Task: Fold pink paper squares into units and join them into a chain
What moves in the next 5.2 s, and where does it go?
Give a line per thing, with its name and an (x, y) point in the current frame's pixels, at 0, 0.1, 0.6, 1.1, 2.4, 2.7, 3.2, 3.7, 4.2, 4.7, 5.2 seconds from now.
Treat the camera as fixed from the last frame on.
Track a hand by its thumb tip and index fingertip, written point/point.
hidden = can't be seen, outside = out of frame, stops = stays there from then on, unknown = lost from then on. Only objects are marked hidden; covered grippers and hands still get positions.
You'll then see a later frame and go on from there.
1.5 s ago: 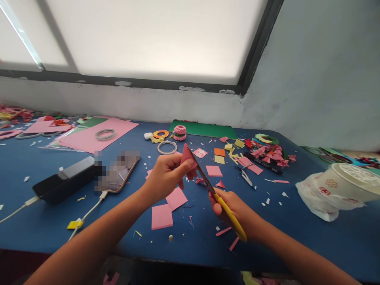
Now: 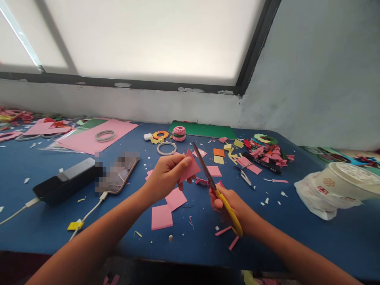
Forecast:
scissors with yellow and red handles: (216, 191) (216, 192) (215, 194) (214, 195) (232, 172) stops
small pink paper square: (190, 166) (190, 165) (190, 167) (190, 168) (201, 183) (205, 188) (208, 200) (207, 203) (205, 200) (206, 204) (206, 204)
left hand: (192, 158)/(194, 174) (193, 157)/(195, 172) (194, 161)/(195, 175) (193, 160)/(194, 174) (214, 187)/(212, 185) (217, 195)/(216, 196) (200, 195)/(208, 193) (200, 199)/(205, 198) (198, 196)/(201, 195) (194, 200)/(201, 208) (194, 199)/(201, 210)
right hand: (207, 197)/(214, 203) (210, 199)/(211, 202) (222, 211)/(213, 207) (205, 204)/(213, 208) (207, 186)/(206, 195) (208, 189)/(207, 196) (214, 199)/(217, 202) (210, 201)/(211, 202) (209, 198)/(206, 192) (216, 208)/(210, 211) (218, 209)/(210, 212)

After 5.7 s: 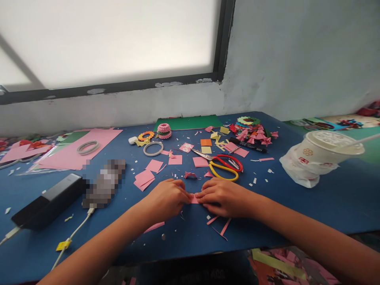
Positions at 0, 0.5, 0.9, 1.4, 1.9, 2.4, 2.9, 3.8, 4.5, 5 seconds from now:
small pink paper square: (194, 199) (195, 199) (196, 199) (196, 197) (201, 185) (200, 198) stops
left hand: (184, 201)/(192, 207) (187, 200)/(191, 201) (194, 203)/(194, 198) (194, 197)/(193, 200) (199, 186)/(195, 189) (194, 192)/(191, 194) (195, 198)/(195, 200) (197, 202)/(195, 205) (196, 200)/(197, 204) (195, 199)/(199, 202)

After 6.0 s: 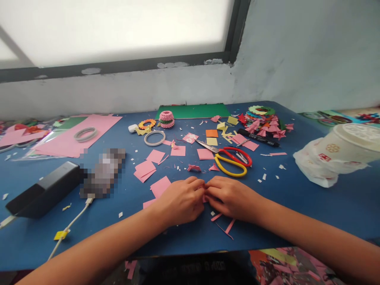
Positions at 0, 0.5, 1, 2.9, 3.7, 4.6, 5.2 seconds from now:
small pink paper square: (205, 197) (208, 194) (203, 193) (203, 190) stops
left hand: (202, 199)/(202, 199) (204, 212)/(206, 192) (201, 199)/(198, 198) unknown
right hand: (206, 196)/(206, 198) (218, 204)/(214, 200) (209, 200)/(212, 199) (204, 191)/(210, 193) (204, 192)/(211, 193) (210, 199)/(210, 198) (206, 190)/(211, 195)

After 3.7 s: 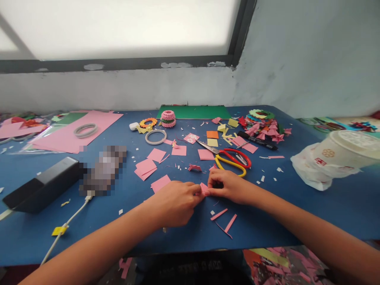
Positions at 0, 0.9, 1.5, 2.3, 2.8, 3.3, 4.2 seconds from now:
left hand: (192, 204)/(202, 201) (198, 196)/(200, 199) (197, 192)/(196, 194) (198, 193)/(203, 193) (195, 195)/(204, 200) (200, 196)/(200, 199) (206, 193)/(203, 187)
right hand: (204, 191)/(212, 192) (211, 198)/(211, 197) (207, 189)/(212, 194) (213, 191)/(209, 189) (212, 192)/(209, 195) (208, 190)/(208, 193) (205, 189)/(209, 190)

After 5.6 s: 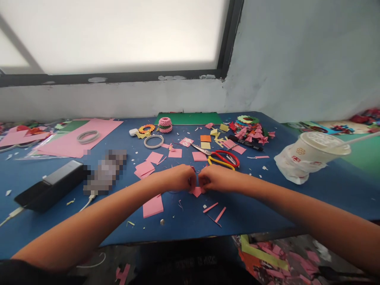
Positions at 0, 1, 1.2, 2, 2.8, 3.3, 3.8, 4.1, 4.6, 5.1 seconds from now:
small pink paper square: (197, 191) (196, 191) (196, 191) (197, 192) (197, 192) (197, 193) (197, 192) (197, 191) (196, 189) (192, 180)
left hand: (189, 190)/(193, 192) (193, 189)/(193, 190) (193, 188)/(192, 190) (191, 188)/(194, 190) (192, 188)/(193, 190) (188, 191)/(193, 193) (187, 193)/(190, 196) (191, 191)/(196, 192) (198, 191)/(194, 191) (193, 180)/(190, 183)
right hand: (204, 190)/(203, 192) (200, 189)/(200, 190) (201, 190)/(201, 191) (205, 192)/(202, 194) (202, 191)/(203, 191) (204, 192)/(202, 194) (207, 197)/(206, 199) (203, 193)/(203, 194) (199, 192)/(201, 192) (192, 178)/(192, 181)

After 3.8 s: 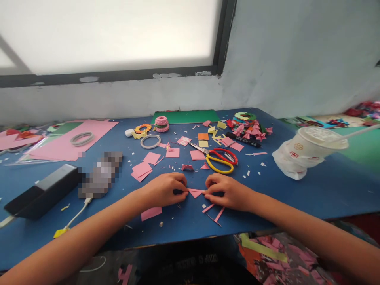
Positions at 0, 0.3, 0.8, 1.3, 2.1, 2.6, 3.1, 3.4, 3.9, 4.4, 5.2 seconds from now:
small pink paper square: (195, 192) (196, 191) (195, 189) (189, 181) (189, 206) (190, 178) stops
left hand: (185, 194)/(189, 197) (190, 191)/(195, 192) (196, 192)/(193, 191) (191, 180)/(188, 183) (193, 212)/(190, 200) (191, 180)/(182, 177) (191, 182)/(188, 169) (190, 179)/(193, 178) (190, 176)/(192, 177) (189, 176)/(192, 180) (191, 182)/(195, 174)
right hand: (206, 197)/(205, 199) (202, 192)/(202, 193) (198, 192)/(200, 192) (190, 179)/(190, 181) (186, 206)/(193, 194) (192, 182)/(189, 182) (191, 179)/(188, 181) (189, 182)/(187, 185) (190, 179)/(188, 183) (190, 181)/(188, 184) (194, 178)/(187, 181)

